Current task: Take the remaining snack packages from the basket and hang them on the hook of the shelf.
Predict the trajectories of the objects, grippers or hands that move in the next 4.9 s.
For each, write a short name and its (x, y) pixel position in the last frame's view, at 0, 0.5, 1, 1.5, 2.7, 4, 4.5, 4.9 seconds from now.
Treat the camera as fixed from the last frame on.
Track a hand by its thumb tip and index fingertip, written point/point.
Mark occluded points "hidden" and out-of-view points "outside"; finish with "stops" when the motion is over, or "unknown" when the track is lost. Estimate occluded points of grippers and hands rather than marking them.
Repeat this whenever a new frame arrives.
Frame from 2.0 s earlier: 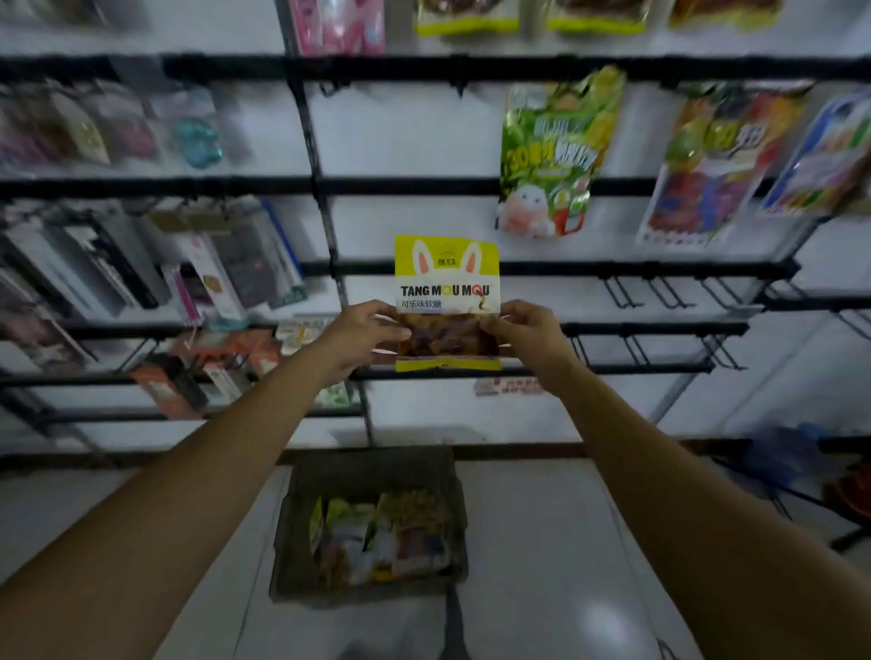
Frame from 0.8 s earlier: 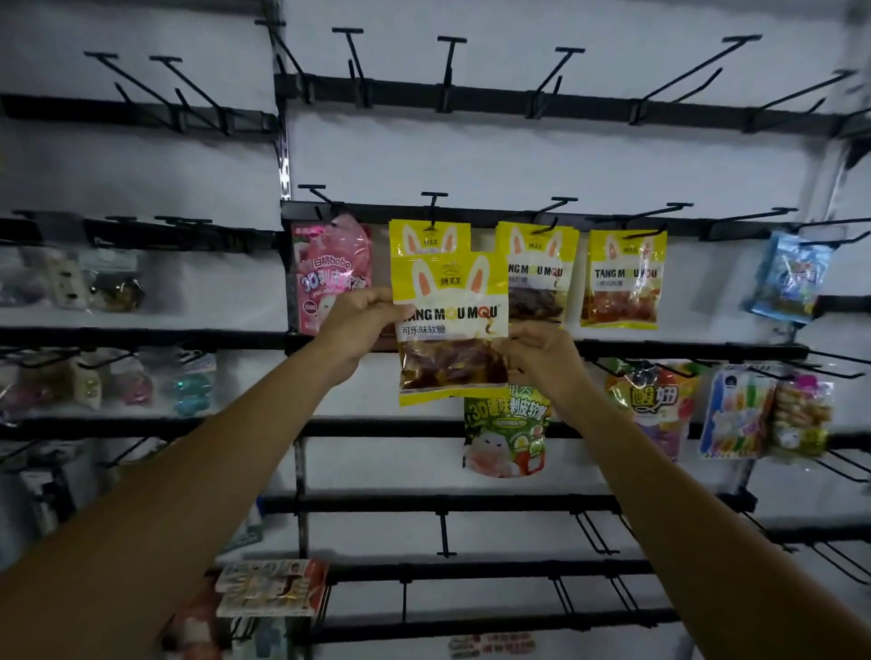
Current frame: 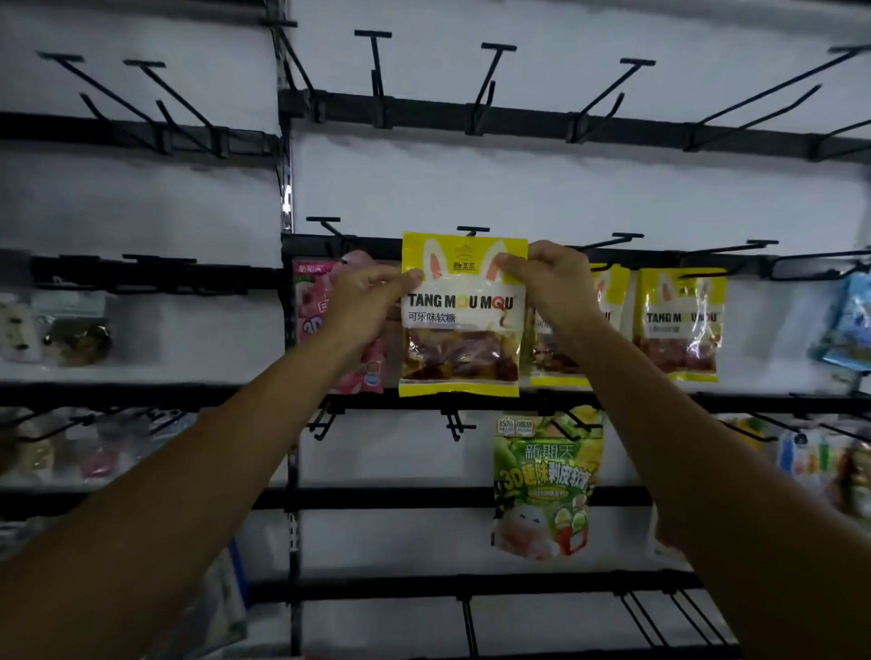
left hand: (416, 276)/(420, 285) (414, 274)/(420, 290) (420, 297)/(417, 303) (424, 363)/(414, 358) outside unknown
right hand: (494, 255)/(509, 276) (493, 263)/(512, 286) (489, 272)/(500, 286) (492, 352)/(501, 350) outside outside outside outside

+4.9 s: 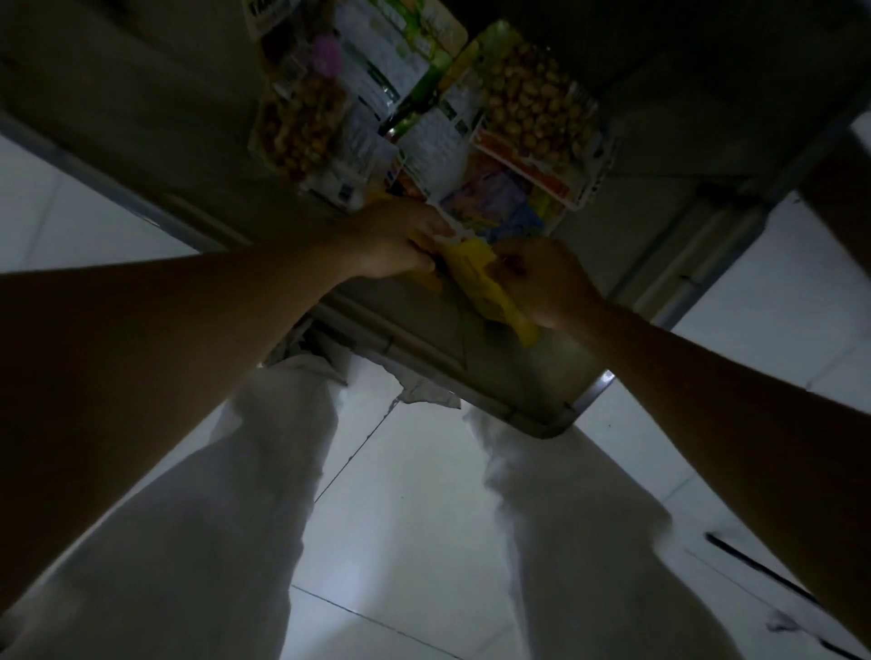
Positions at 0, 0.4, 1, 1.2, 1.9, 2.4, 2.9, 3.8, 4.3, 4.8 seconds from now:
yellow Tang Mou Mou candy bag: (479, 282) (461, 256) hidden hidden hidden hidden hidden hidden hidden hidden
right hand: (491, 265)/(494, 286) (483, 217)/(484, 233) unknown

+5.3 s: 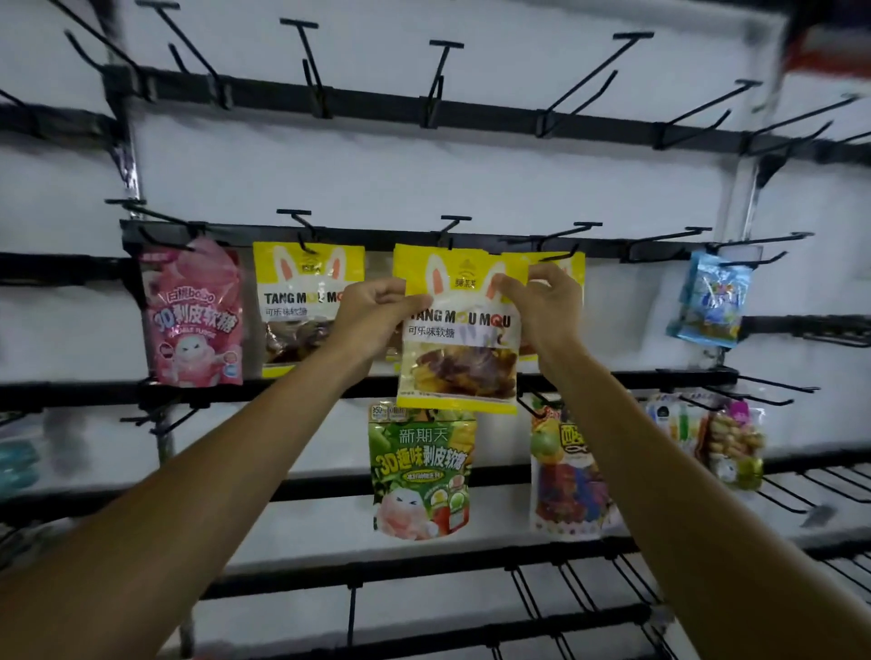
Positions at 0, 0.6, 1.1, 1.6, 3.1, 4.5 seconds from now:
yellow Tang Mou Mou candy bag: (460, 328) (450, 297) (448, 299) (446, 313) (431, 359) hidden
left hand: (430, 298)/(413, 292) (419, 244)/(414, 259) (424, 250)/(414, 266) (411, 264)/(403, 278) outside/(357, 651) outside
right hand: (492, 274)/(516, 272) (479, 238)/(507, 257) (469, 241)/(490, 261) (472, 256)/(493, 267) outside/(388, 636) outside

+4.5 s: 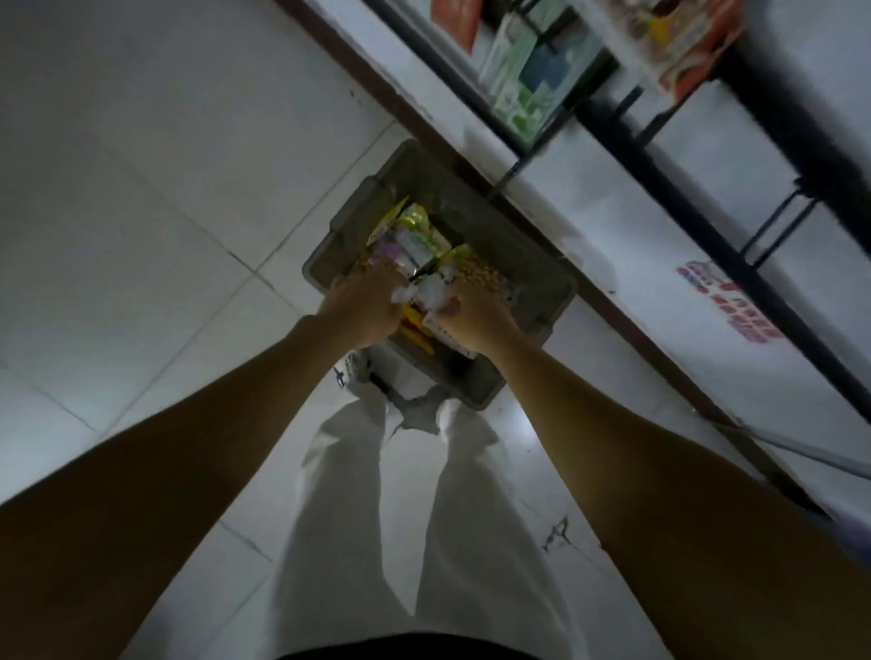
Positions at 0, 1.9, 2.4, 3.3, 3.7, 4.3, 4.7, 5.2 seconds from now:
clear bag of peanuts: (480, 278) (470, 272) (438, 287) (432, 307) (563, 420) hidden outside outside
left hand: (396, 304)/(406, 283) (460, 277)/(456, 277) (417, 281)/(417, 275) (417, 316)/(415, 280) (552, 478)/(590, 402) unknown
right hand: (434, 310)/(441, 300) (460, 315)/(469, 296) (456, 298)/(461, 294) (453, 320)/(457, 322) (603, 526)/(600, 486) unknown

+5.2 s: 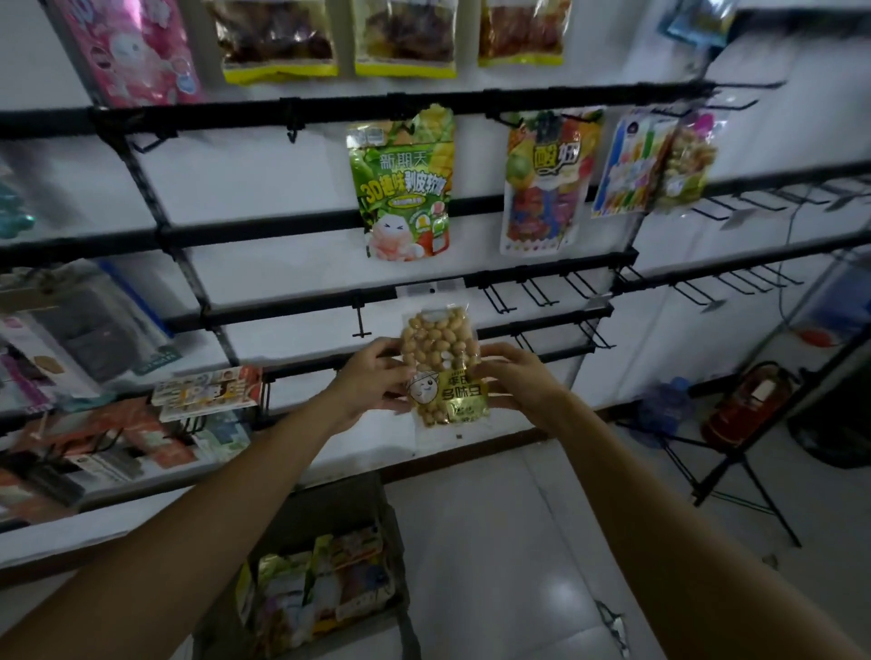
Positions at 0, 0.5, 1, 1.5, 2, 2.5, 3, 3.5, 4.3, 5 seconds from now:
clear bag of peanuts: (444, 365) (554, 235) (614, 101) (659, 120) (713, 180) (717, 201) (710, 176) (702, 183) (688, 186) (703, 171)
left hand: (417, 372)/(411, 351) (534, 247)/(530, 214) (598, 93)/(592, 54) (637, 90)/(644, 67) (722, 121)/(721, 118) (742, 140)/(743, 137) (736, 112)/(730, 118) (721, 123)/(720, 123) (708, 136)/(696, 137) (728, 124)/(725, 122)
right hand: (470, 368)/(467, 358) (605, 237)/(590, 235) (679, 86)/(665, 82) (704, 114)/(697, 105) (760, 183)/(748, 179) (777, 154)/(766, 157) (764, 120)/(760, 128) (750, 127)/(746, 134) (735, 131)/(744, 142) (762, 118)/(757, 130)

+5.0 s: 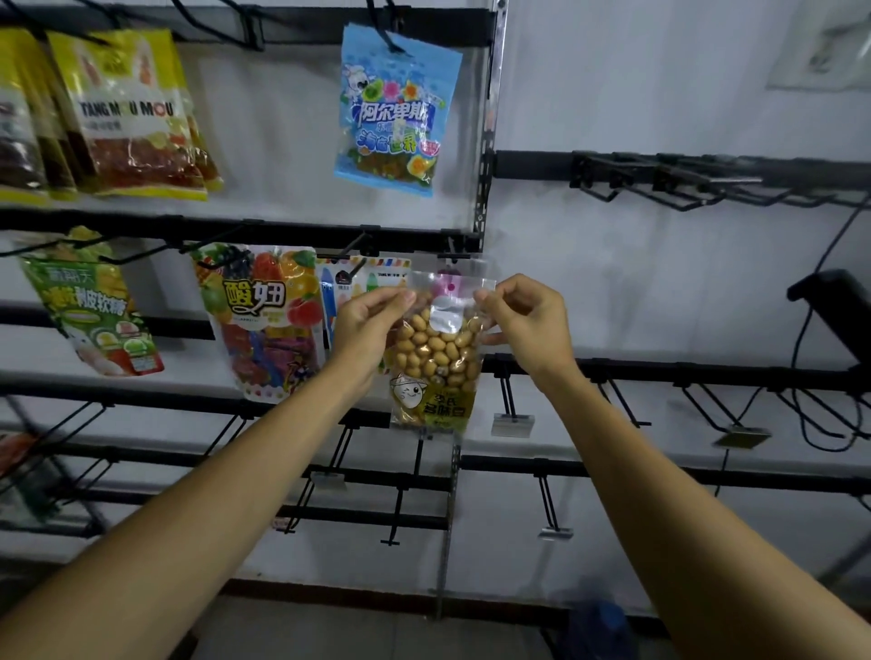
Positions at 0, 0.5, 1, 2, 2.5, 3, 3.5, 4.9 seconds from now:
left hand: (415, 295)/(417, 290) (411, 276)/(413, 272) (419, 288)/(418, 282) (359, 455)/(354, 412) (3, 627)/(24, 572) outside outside outside
right hand: (480, 293)/(487, 308) (480, 272)/(486, 291) (472, 271)/(479, 284) (387, 447)/(404, 414) (47, 615)/(89, 547) outside outside outside

